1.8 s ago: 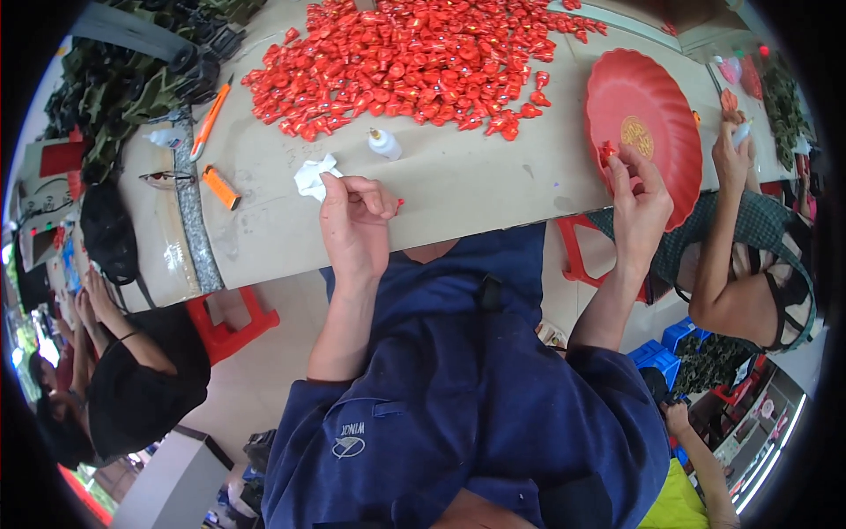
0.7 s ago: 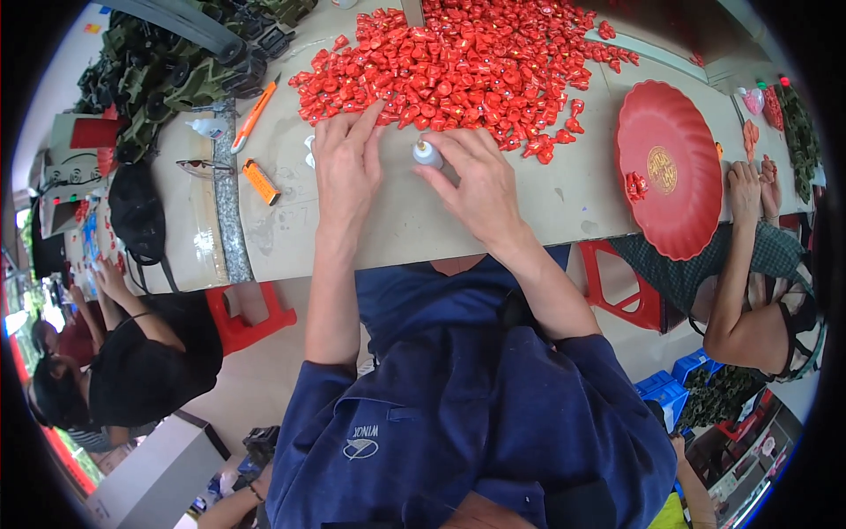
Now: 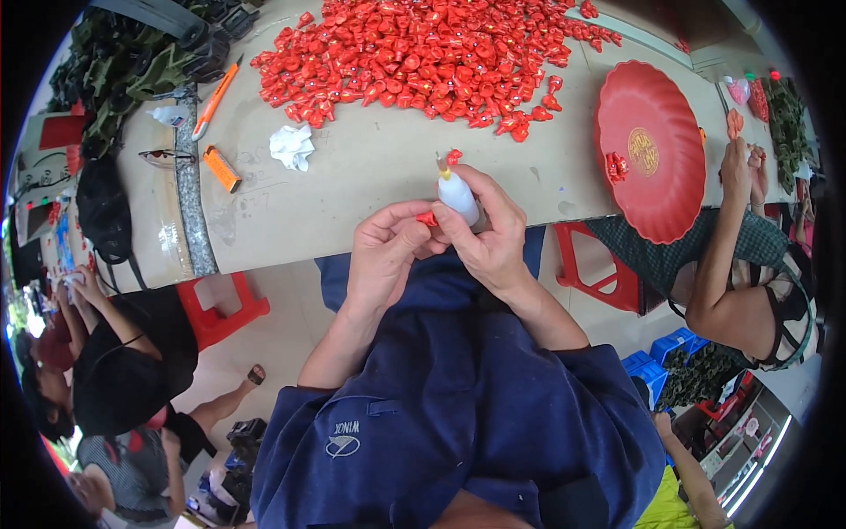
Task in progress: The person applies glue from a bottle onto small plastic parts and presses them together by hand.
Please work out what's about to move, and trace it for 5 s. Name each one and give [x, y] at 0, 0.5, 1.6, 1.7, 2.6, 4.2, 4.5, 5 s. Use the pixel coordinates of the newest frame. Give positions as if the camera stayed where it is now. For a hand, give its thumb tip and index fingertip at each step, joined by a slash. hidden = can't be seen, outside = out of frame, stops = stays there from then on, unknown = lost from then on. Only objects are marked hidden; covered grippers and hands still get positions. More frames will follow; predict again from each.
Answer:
white glue bottle with yellow nozzle: [457, 196] [506, 232] [511, 234] [511, 234] [516, 228] hidden [509, 235] [441, 149]
small red plastic part: [426, 218] [422, 214] [425, 218] [425, 219] [425, 218] [418, 213] [417, 214] [398, 227]
left hand: [416, 219]/[429, 204] [398, 214]/[422, 207] [401, 214]/[427, 212] [402, 214]/[427, 215] [403, 212]/[428, 213] [397, 212]/[418, 208] [397, 211]/[417, 204] [378, 227]/[397, 220]
right hand: [437, 212]/[451, 174] [484, 243]/[496, 207] [495, 242]/[496, 219] [495, 241]/[496, 218] [501, 234]/[499, 212] unknown

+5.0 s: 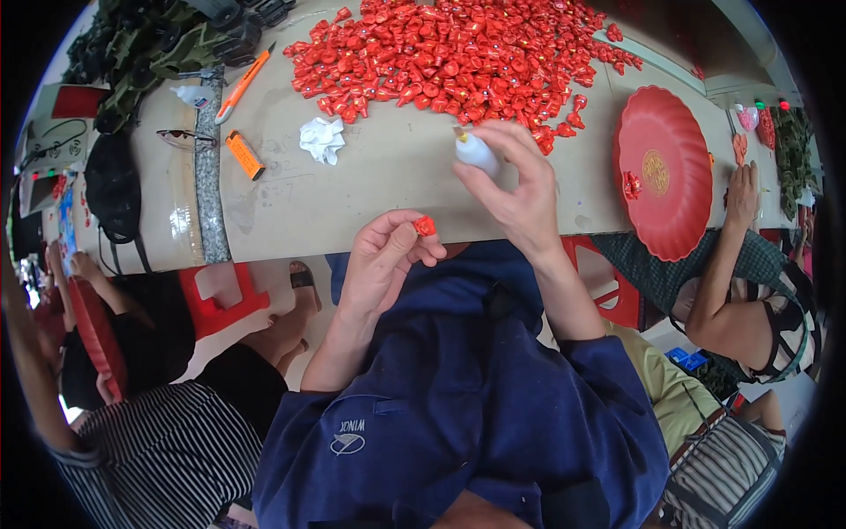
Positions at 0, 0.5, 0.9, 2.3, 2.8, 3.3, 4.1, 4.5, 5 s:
white glue bottle with yellow nozzle: [476, 153] [425, 135] [425, 135] [425, 135] [425, 135] [425, 135] [425, 135] [425, 135] [445, 134]
small red plastic part: [482, 166] [482, 166] [474, 181] [466, 237] [467, 237] [470, 238] [637, 190] hidden hidden
small red plastic part: [424, 226] [428, 225] [432, 225] hidden hidden hidden [631, 185] hidden hidden
right hand: [466, 167]/[474, 131] [508, 152]/[510, 129] [494, 179]/[490, 166] [477, 239]/[478, 226] [478, 240]/[479, 227] [481, 242]/[482, 229] [639, 202]/[646, 193] [614, 170]/[624, 156] [434, 153]/[442, 122]

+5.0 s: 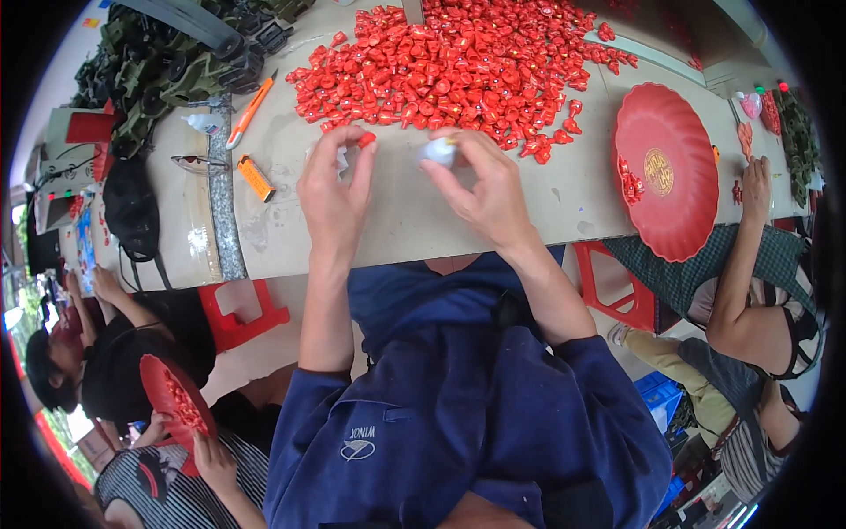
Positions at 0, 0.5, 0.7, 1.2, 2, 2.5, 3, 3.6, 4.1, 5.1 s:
white glue bottle with yellow nozzle: [440, 151] [495, 225] [478, 233] [525, 255] [517, 256] [518, 256] [523, 253] [523, 249] [522, 256] [517, 262]
small red plastic part: [366, 139] [454, 243] [450, 242] [442, 233] stops
left hand: [374, 149]/[364, 133] [455, 254]/[447, 232] [449, 252]/[450, 232] [423, 235]/[436, 214] [423, 235]/[437, 217] [424, 235]/[438, 217] [423, 234]/[435, 215] stops
right hand: [430, 170]/[436, 139] [475, 237]/[482, 204] [460, 244]/[469, 207] [498, 269]/[514, 228] [496, 269]/[506, 231] [495, 269]/[506, 231] [498, 268]/[511, 230] [500, 263]/[514, 226] [500, 269]/[512, 231] [497, 273]/[509, 236]

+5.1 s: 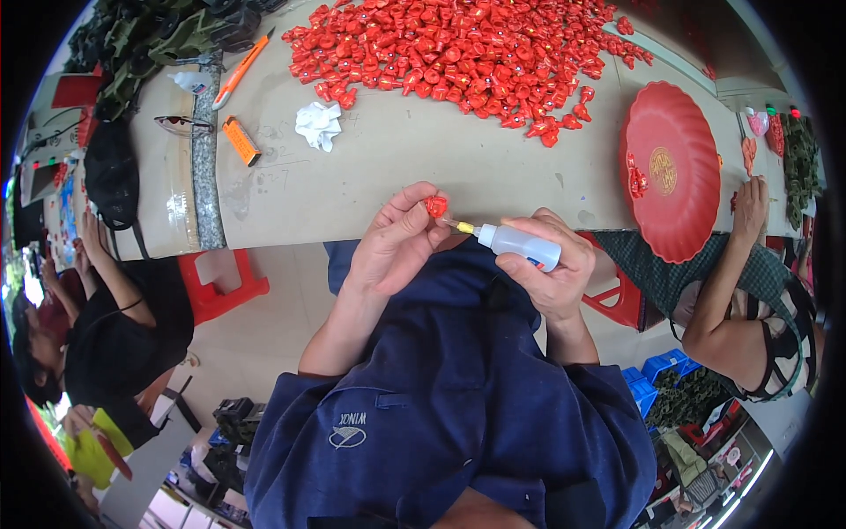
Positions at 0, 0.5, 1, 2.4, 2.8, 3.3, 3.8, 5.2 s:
white glue bottle with yellow nozzle: [521, 247] [535, 233] [459, 132] [443, 129] stops
small red plastic part: [436, 205] [435, 206] [425, 212] [435, 213] [444, 215] [463, 214] [465, 221] [467, 239]
small red plastic part: hidden hidden hidden hidden [535, 120] [493, 197] [483, 222] [480, 237]
left hand: [418, 207]/[430, 188] [416, 207]/[431, 189] [407, 217]/[416, 195] [417, 213]/[428, 199] [425, 214]/[438, 200] [445, 218]/[454, 200] [452, 224]/[459, 205] [454, 242]/[462, 229]
right hand: [497, 257]/[511, 219] [505, 244]/[524, 206] [450, 148]/[462, 120] [543, 16]/[552, 16] [551, 122]/[530, 103] [505, 205]/[502, 194] [487, 206]/[486, 212] [474, 247]/[482, 230]

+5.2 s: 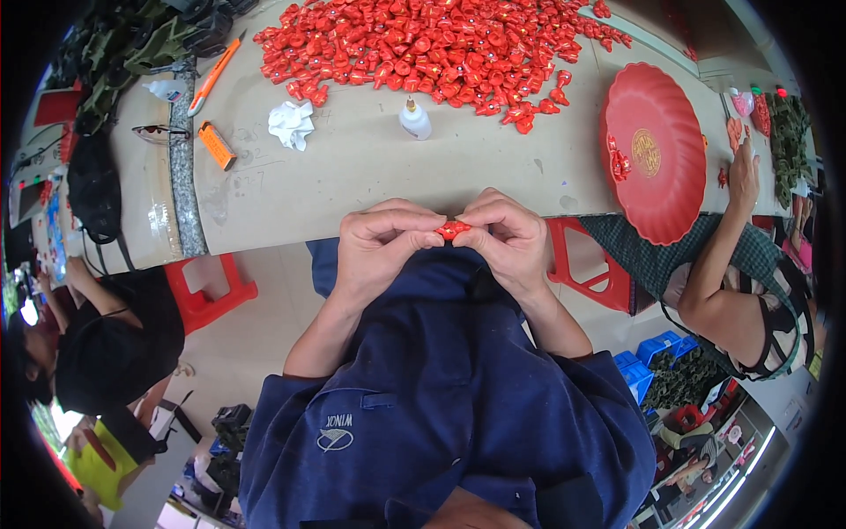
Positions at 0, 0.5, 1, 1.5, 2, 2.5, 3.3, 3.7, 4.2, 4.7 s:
white glue bottle with yellow nozzle: [415, 120] [415, 120] [415, 120] [415, 120] [415, 120] [415, 120] [511, 217] [500, 220] stops
small red plastic part: [446, 231] [445, 231] [446, 230] [455, 230] [620, 159] hidden hidden hidden hidden hidden
small red plastic part: [459, 229] [458, 229] [459, 228] [468, 228] [626, 157] hidden hidden hidden hidden hidden
small red plastic part: hidden hidden hidden hidden hidden [352, 97] [412, 197] stops
left hand: [432, 235]/[439, 221] [431, 235]/[439, 221] [432, 233]/[440, 220] [443, 234]/[450, 220] [357, 103]/[355, 83] [351, 108]/[350, 93] [392, 194]/[416, 179] stops
right hand: [453, 239]/[460, 222] [453, 238]/[459, 223] [455, 238]/[461, 222] [465, 235]/[470, 224] [629, 160]/[636, 157] [467, 152]/[482, 115] [485, 232]/[500, 187] [481, 235]/[488, 196] stops

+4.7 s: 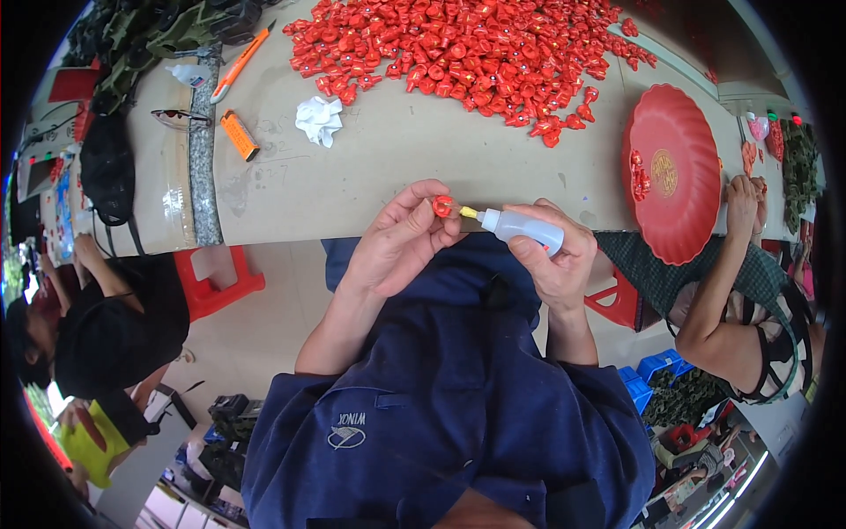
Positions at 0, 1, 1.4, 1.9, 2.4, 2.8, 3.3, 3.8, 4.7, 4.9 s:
white glue bottle with yellow nozzle: [524, 230] [521, 238] [523, 235] [528, 229] [528, 227] [529, 227] [517, 178] [428, 128] stops
small red plastic part: [442, 205] [436, 200] [434, 199] [440, 200] [444, 202] [443, 201] [433, 204] [420, 210] [429, 206] [438, 208]
left hand: [422, 200]/[446, 188] [417, 197]/[438, 185] [418, 197]/[436, 184] [420, 196]/[441, 184] [428, 198]/[445, 188] [426, 198]/[443, 188] [412, 202]/[432, 187] [404, 208]/[423, 191] [413, 204]/[434, 189] [419, 206]/[440, 192]
right hand: [504, 242]/[512, 207] [503, 249]/[511, 215] [505, 246]/[514, 212] [510, 239]/[520, 206] [509, 237]/[519, 204] [510, 237]/[520, 204] [496, 189]/[506, 159] [460, 149]/[472, 119] [563, 22]/[560, 9] [566, 13]/[568, 4]

